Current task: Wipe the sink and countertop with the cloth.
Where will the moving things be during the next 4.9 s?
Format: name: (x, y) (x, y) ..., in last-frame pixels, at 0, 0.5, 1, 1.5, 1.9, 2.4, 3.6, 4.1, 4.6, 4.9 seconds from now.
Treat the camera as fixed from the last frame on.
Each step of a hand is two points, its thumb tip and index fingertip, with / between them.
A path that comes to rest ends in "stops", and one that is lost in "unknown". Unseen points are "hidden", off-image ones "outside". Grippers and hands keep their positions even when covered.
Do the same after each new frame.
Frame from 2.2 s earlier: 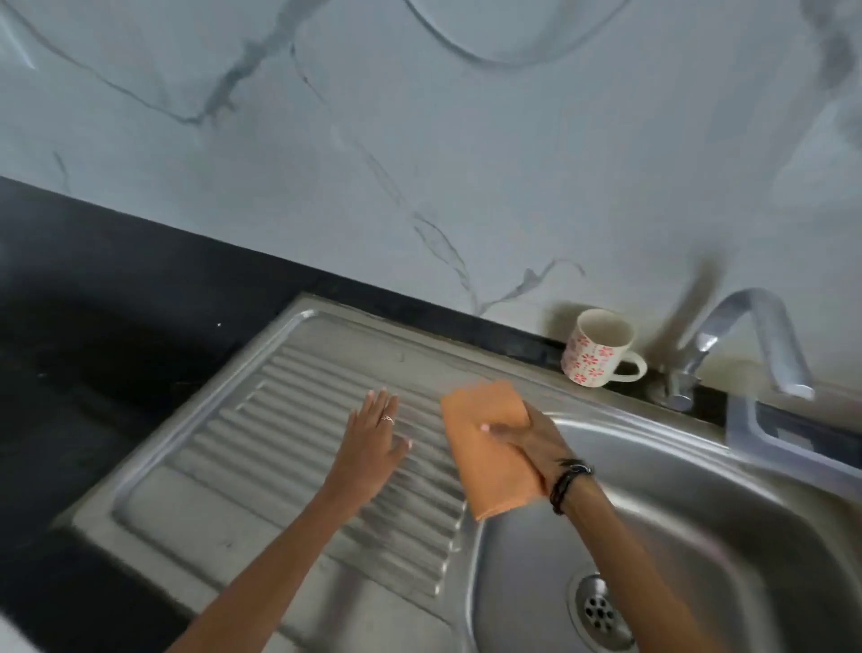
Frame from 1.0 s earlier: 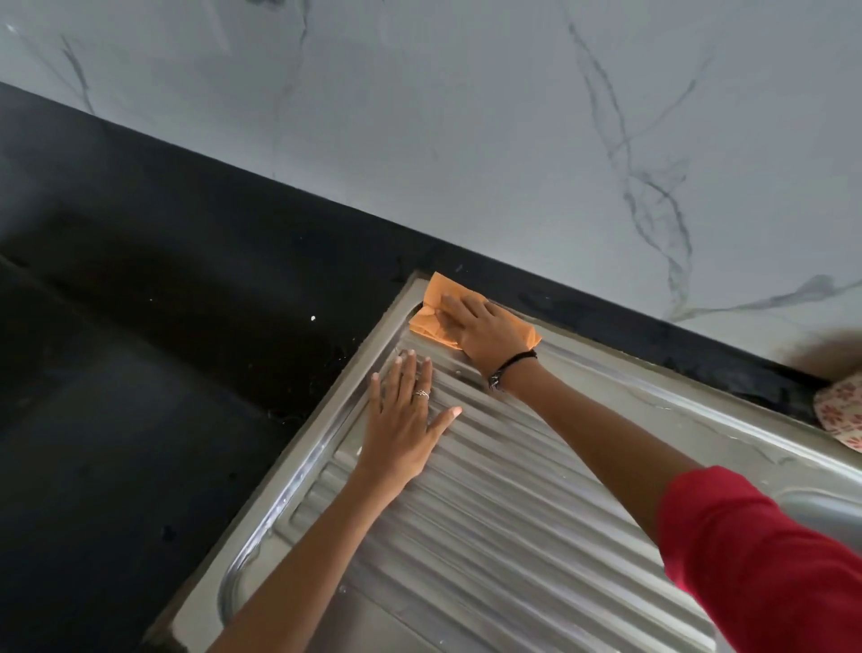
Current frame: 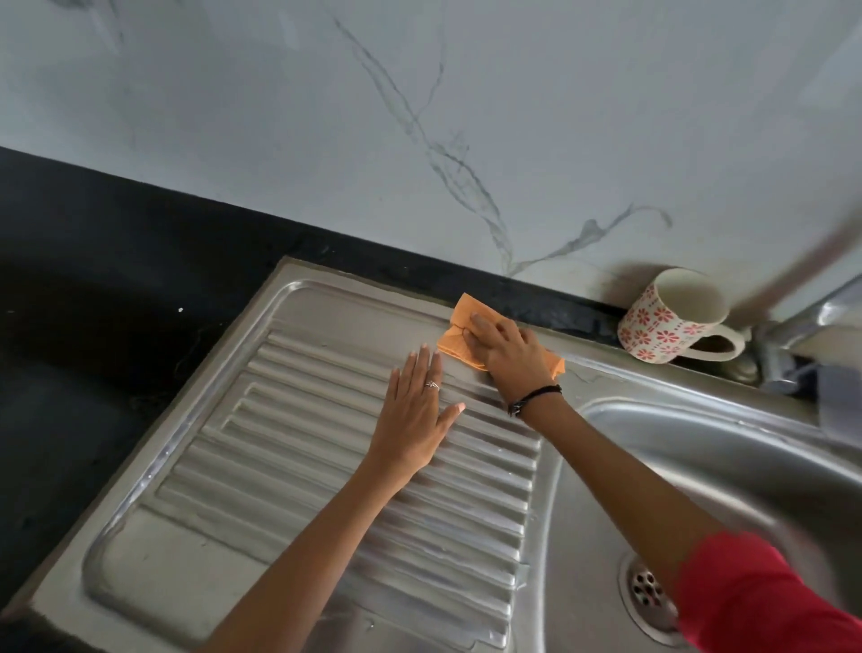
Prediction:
orange cloth: (488, 339) (603, 376) (696, 407) (778, 435) outside outside outside outside outside outside
clear plastic container: (842, 401) (842, 401) (842, 401) (842, 401) (842, 401) outside outside outside outside outside
left hand: (459, 395)/(432, 340) (582, 430)/(555, 367) (646, 452)/(627, 389) (686, 479)/(675, 413) (831, 461)/outside outside outside outside outside outside
right hand: (483, 359)/(461, 325) (620, 442)/(586, 400) (710, 422)/(664, 389) (801, 454)/(760, 416) outside/(861, 530) outside outside outside outside outside

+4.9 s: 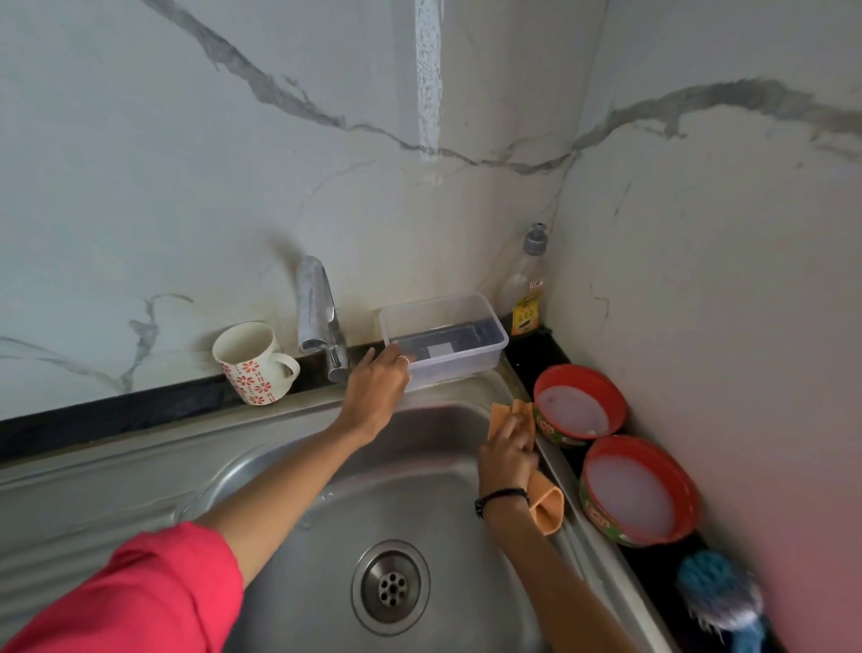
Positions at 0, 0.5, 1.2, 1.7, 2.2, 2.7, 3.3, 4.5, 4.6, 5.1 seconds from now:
orange cloth: (528, 466) (549, 507) (614, 641) outside outside outside outside outside outside outside
left hand: (403, 374)/(411, 351) (471, 513)/(481, 455) outside outside outside outside outside outside outside outside
right hand: (493, 471)/(502, 461) (502, 504)/(523, 477) (593, 626)/(609, 595) outside outside outside outside outside outside outside

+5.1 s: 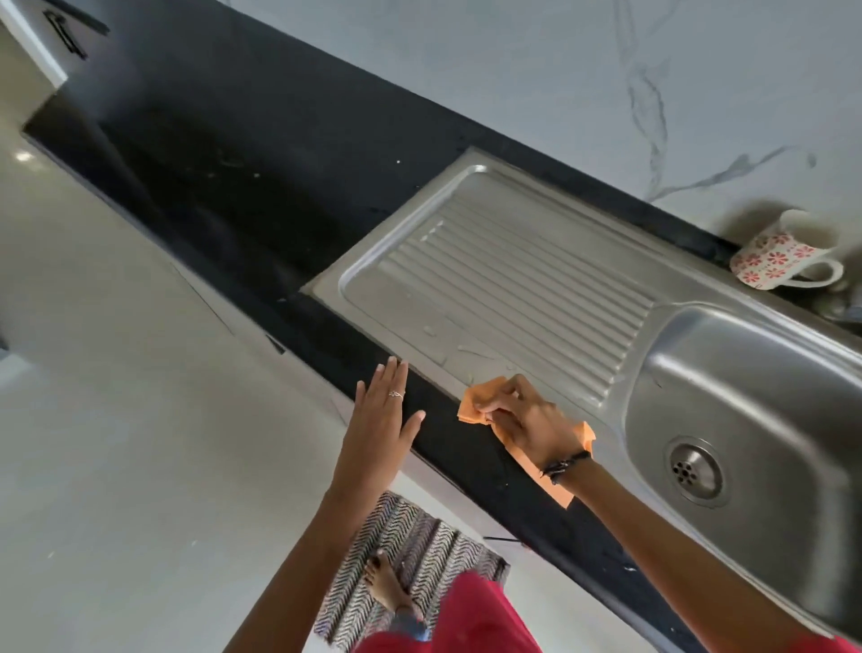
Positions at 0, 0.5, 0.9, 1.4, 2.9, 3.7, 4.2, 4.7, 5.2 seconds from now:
orange cloth: (515, 434) (433, 370) (379, 325) (352, 290) (459, 203) (467, 194) (478, 194) (517, 213) (618, 263)
left hand: (419, 401)/(400, 350) (351, 335)/(342, 293) (323, 261)/(328, 229) (353, 212)/(369, 182) (422, 156)/(442, 137) (427, 155)/(443, 136) (429, 167)/(438, 143) (471, 211)/(482, 180) (578, 262)/(592, 233)
right hand: (493, 414)/(483, 413) (409, 352)/(404, 363) (353, 309)/(342, 302) (331, 265)/(332, 260) (458, 180)/(466, 173) (456, 179)/(473, 169) (466, 175)/(486, 167) (510, 200)/(527, 187) (602, 250)/(639, 243)

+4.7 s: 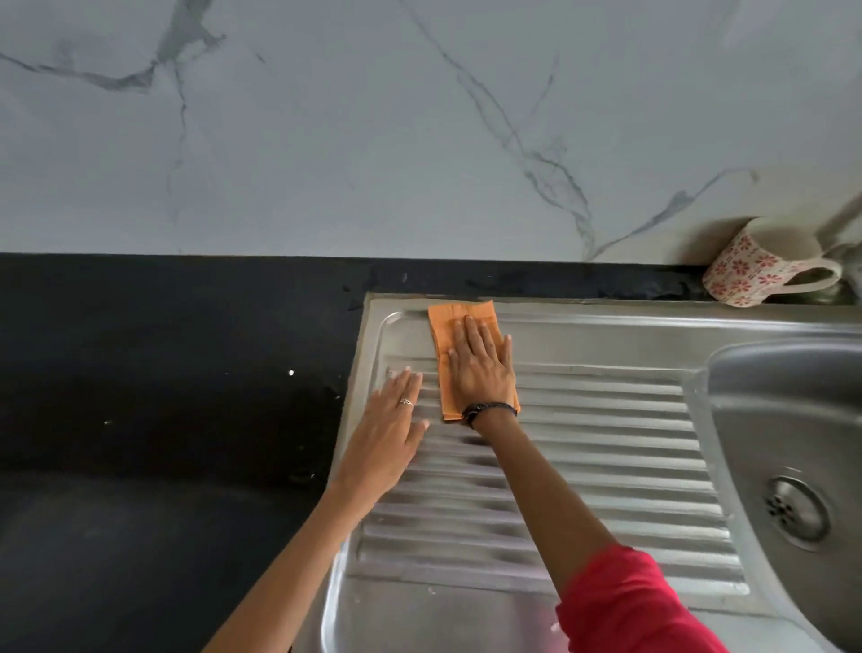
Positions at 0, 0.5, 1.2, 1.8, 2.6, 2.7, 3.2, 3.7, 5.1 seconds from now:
orange cloth: (470, 355) (613, 356) (691, 386) (500, 391) (401, 460) (401, 467) (431, 418) (598, 427) (457, 465)
left hand: (432, 410)/(420, 360) (597, 406)/(586, 358) (569, 433)/(554, 382) (419, 479)/(393, 406) (350, 469)/(343, 421) (349, 480)/(342, 430) (407, 549)/(359, 481) outside/(497, 547) outside/(374, 605)
right hand: (455, 347)/(462, 316) (591, 353)/(617, 320) (681, 391)/(704, 361) (481, 387)/(489, 354) (374, 472)/(375, 441) (373, 484)/(375, 451) (420, 415)/(427, 378) (595, 425)/(609, 387) (442, 460)/(447, 426)

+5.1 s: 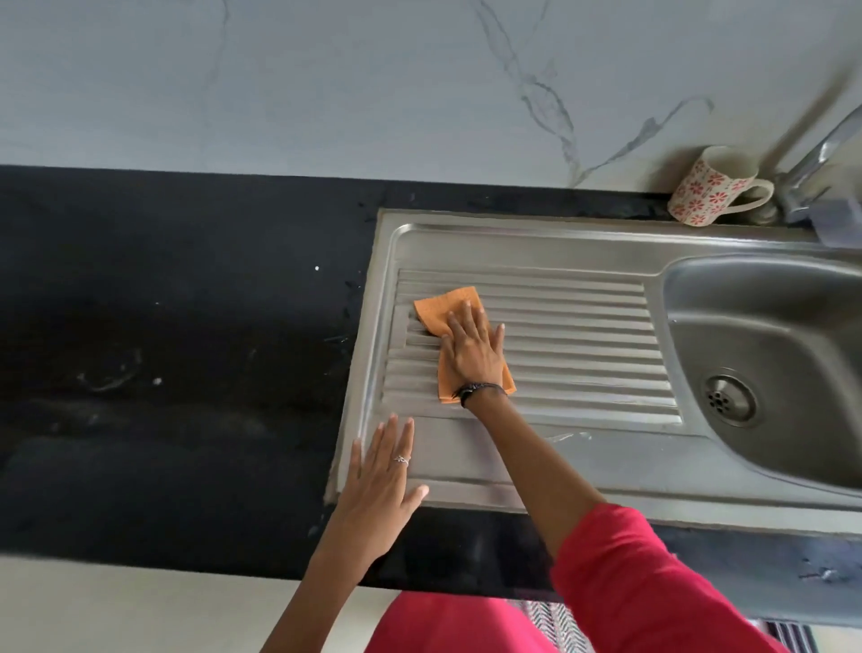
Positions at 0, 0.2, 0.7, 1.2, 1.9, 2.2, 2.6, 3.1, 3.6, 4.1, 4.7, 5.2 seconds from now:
orange cloth: (459, 339) (424, 340) (461, 363) (640, 371) (469, 375) (413, 375) (468, 389) (645, 401) (570, 413) (422, 399) (521, 419) (669, 439)
left hand: (429, 473)/(401, 408) (423, 494)/(394, 414) (462, 476)/(435, 417) (551, 494)/(526, 434) (484, 507)/(430, 434) (442, 493)/(410, 437) (461, 486)/(434, 426) (499, 489)/(476, 428) (454, 525)/(422, 436) (411, 499)/(386, 438) (451, 502)/(432, 444) (477, 507)/(458, 448)
right hand: (448, 332)/(451, 311) (409, 334)/(412, 309) (455, 362)/(448, 335) (637, 376)/(643, 344) (454, 375)/(451, 342) (398, 377)/(391, 343) (469, 389)/(465, 355) (655, 408)/(663, 374) (555, 411)/(559, 376) (405, 406)/(401, 370) (519, 425)/(503, 392) (660, 442)/(670, 411)

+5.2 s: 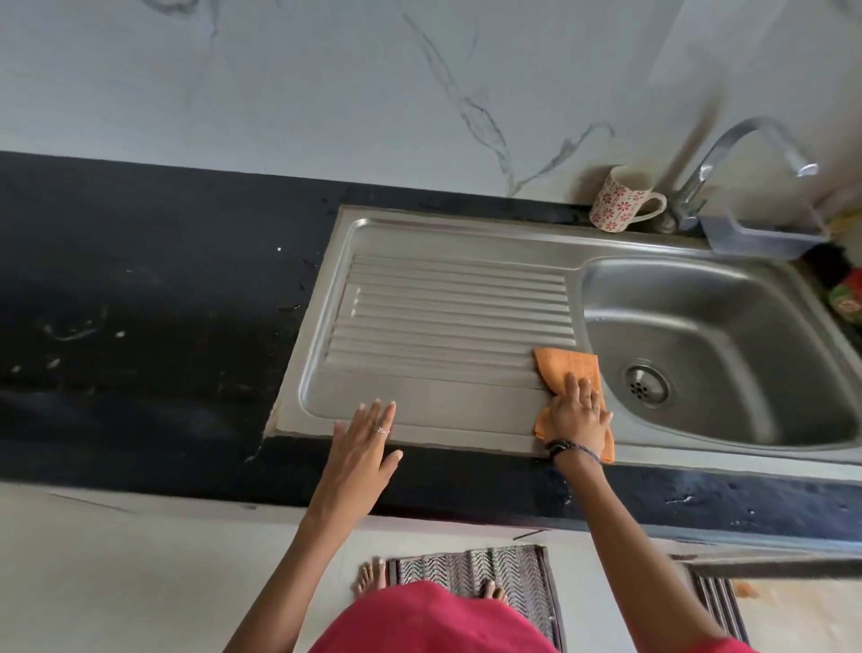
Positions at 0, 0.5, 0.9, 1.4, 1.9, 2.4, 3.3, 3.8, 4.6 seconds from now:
orange cloth: (572, 396) (411, 377) (351, 386) (449, 404) (618, 418) (626, 410) (578, 300) (582, 297) (580, 332)
left hand: (399, 442)/(385, 389) (361, 452)/(363, 417) (328, 444)/(334, 405) (408, 452)/(423, 435) (549, 450)/(555, 432) (567, 434)/(571, 423) (564, 293)/(574, 274) (564, 280)/(574, 262) (561, 295)/(574, 277)
right hand: (563, 397)/(575, 374) (410, 388)/(403, 363) (353, 395)/(332, 369) (465, 409)/(437, 402) (646, 429)/(617, 404) (634, 423)/(601, 406) (570, 303)/(575, 286) (591, 272)/(559, 296) (577, 321)/(562, 338)

